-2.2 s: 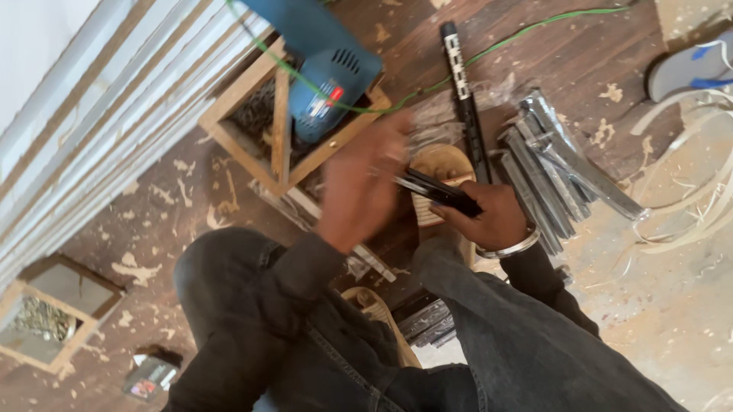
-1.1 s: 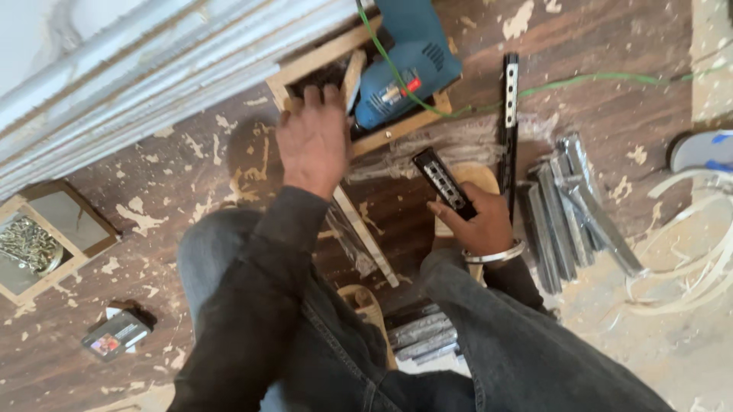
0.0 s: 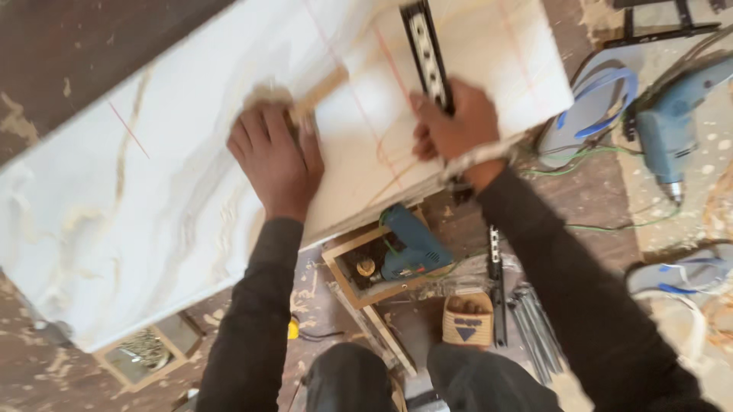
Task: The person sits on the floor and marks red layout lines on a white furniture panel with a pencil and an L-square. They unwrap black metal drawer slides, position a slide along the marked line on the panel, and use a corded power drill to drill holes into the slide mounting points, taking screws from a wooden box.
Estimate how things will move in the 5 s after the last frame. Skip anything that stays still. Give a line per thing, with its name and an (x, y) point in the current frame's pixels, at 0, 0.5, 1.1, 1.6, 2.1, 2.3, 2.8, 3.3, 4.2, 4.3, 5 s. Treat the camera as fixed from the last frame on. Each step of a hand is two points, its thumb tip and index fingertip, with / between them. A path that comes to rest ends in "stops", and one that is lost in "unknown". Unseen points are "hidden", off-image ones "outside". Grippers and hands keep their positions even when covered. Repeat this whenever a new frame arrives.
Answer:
black metal drawer slide: (436, 94) (439, 71) (412, 121) (398, 147) (295, 137) (249, 141) (253, 142) (276, 123) (286, 116) (288, 115) (300, 113)
small wooden spacer strip: (317, 94) (312, 77) (311, 112) (278, 152) (223, 126) (242, 160) (338, 234) (348, 217) (354, 200) (357, 198) (359, 210)
left hand: (307, 121)/(285, 107) (305, 103)/(284, 78) (297, 132)/(287, 112) (249, 166)/(258, 142) (201, 132)/(224, 111) (218, 158)/(240, 145) (250, 171)/(273, 117) (263, 127)/(289, 120) (275, 125)/(305, 119) (278, 127)/(307, 120) (301, 149)/(319, 127)
right hand: (415, 97)/(422, 110) (413, 67)/(422, 89) (400, 109)/(415, 124) (398, 133)/(396, 129) (309, 154)/(306, 152) (278, 172)/(274, 174) (332, 228)/(339, 219) (345, 212)/(367, 217) (349, 199)/(370, 207) (350, 197)/(368, 206) (353, 209)/(368, 213)

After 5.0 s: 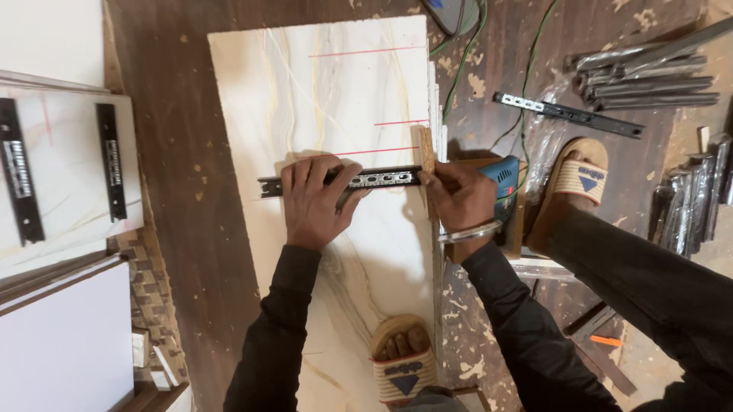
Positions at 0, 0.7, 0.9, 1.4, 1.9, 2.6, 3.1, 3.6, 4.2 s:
black metal drawer slide: (340, 181) (338, 157) (338, 154) (337, 147) stops
small wooden spacer strip: (428, 169) (428, 150) (428, 148) (428, 141) (426, 137) (427, 136) (426, 138) (427, 142) (429, 135)
left hand: (364, 192)/(355, 172) (364, 165)/(355, 145) (365, 162)/(355, 141) (367, 154)/(355, 138) stops
right hand: (426, 175)/(435, 165) (422, 153)/(432, 149) (423, 152)/(433, 150) (420, 145)/(431, 141) (418, 141)/(431, 142) (423, 146)/(433, 143) stops

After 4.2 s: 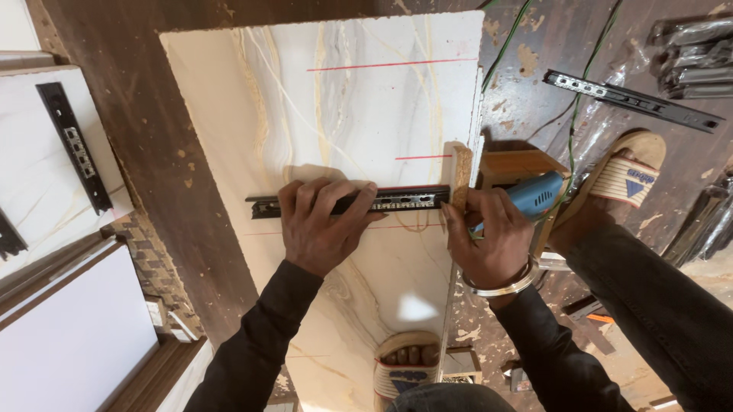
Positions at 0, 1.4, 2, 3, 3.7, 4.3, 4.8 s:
black metal drawer slide: (349, 201) (345, 222) (346, 238) (348, 239) (351, 240) (351, 233) (350, 229)
small wooden spacer strip: (459, 189) (454, 203) (452, 214) (450, 216) (451, 212) (509, 214) (515, 203)
left hand: (384, 211)/(372, 190) (376, 233)/(367, 213) (378, 245)/(366, 228) (380, 244)/(368, 230) (383, 245)/(371, 229) (382, 241)/(372, 224) (381, 239)/(371, 220)
right hand: (450, 205)/(465, 204) (447, 207)/(463, 211) (440, 217)/(458, 217) (437, 214)/(458, 215) (436, 219)/(462, 218) (463, 241)/(473, 222) (405, 255)/(421, 229)

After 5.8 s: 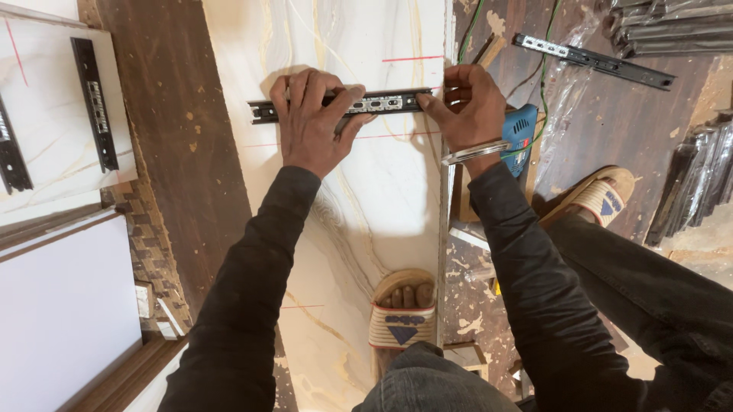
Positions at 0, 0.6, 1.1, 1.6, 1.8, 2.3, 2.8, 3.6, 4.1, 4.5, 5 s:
blue corded drill with red label: (518, 133) (518, 133) (518, 133) (518, 133) (518, 133) (518, 133) (518, 133) (518, 133) (485, 141) (549, 148) (626, 206)
right hand: (424, 97)/(448, 79) (423, 101)/(450, 74) (402, 102)/(463, 45) (394, 104)/(456, 44) (395, 104)/(455, 44) (405, 99)/(453, 52) (420, 100)/(449, 69) (431, 99)/(451, 75) (490, 163)/(488, 113) (539, 166)/(560, 128) (656, 193)/(674, 193)

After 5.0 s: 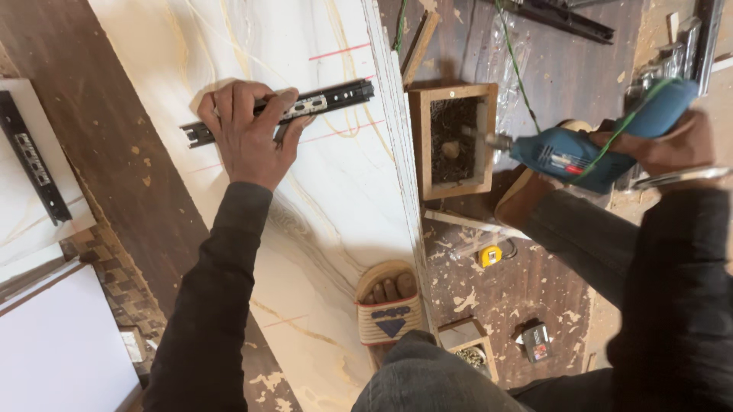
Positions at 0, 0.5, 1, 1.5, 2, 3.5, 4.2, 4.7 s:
blue corded drill with red label: (578, 154) (470, 175) (472, 153) stops
right hand: (606, 136)/(623, 133) (492, 191)/(496, 185) (533, 159)/(538, 167) (436, 128)/(438, 124) (437, 129)/(441, 129) (457, 68)/(460, 67) (451, 74)/(464, 74) (478, 198)/(495, 137)

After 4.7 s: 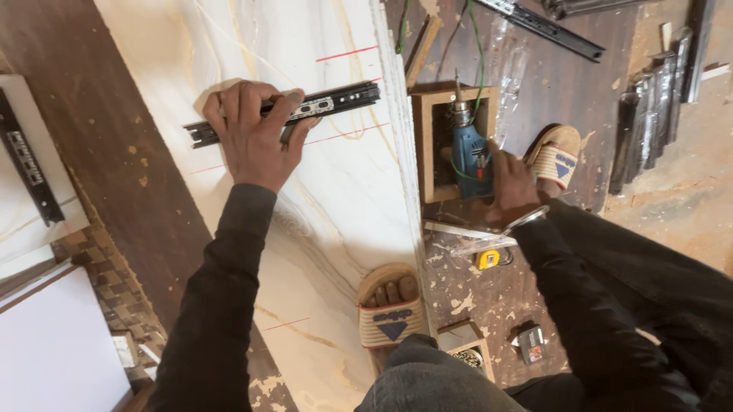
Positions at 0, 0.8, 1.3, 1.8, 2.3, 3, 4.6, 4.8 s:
blue corded drill with red label: (472, 160) (472, 162) (507, 158) (473, 199) (461, 188) (462, 171) (427, 206) (429, 213)
small dark screw: (456, 73) (466, 70) (432, 66) (380, 61) (362, 98) stops
right hand: (478, 203)/(496, 142) (469, 203)/(491, 140) (522, 220)/(551, 113) (507, 256)/(502, 155) (512, 240)/(480, 143) (503, 224)/(469, 130) (429, 209)/(425, 171) (423, 223)/(420, 193)

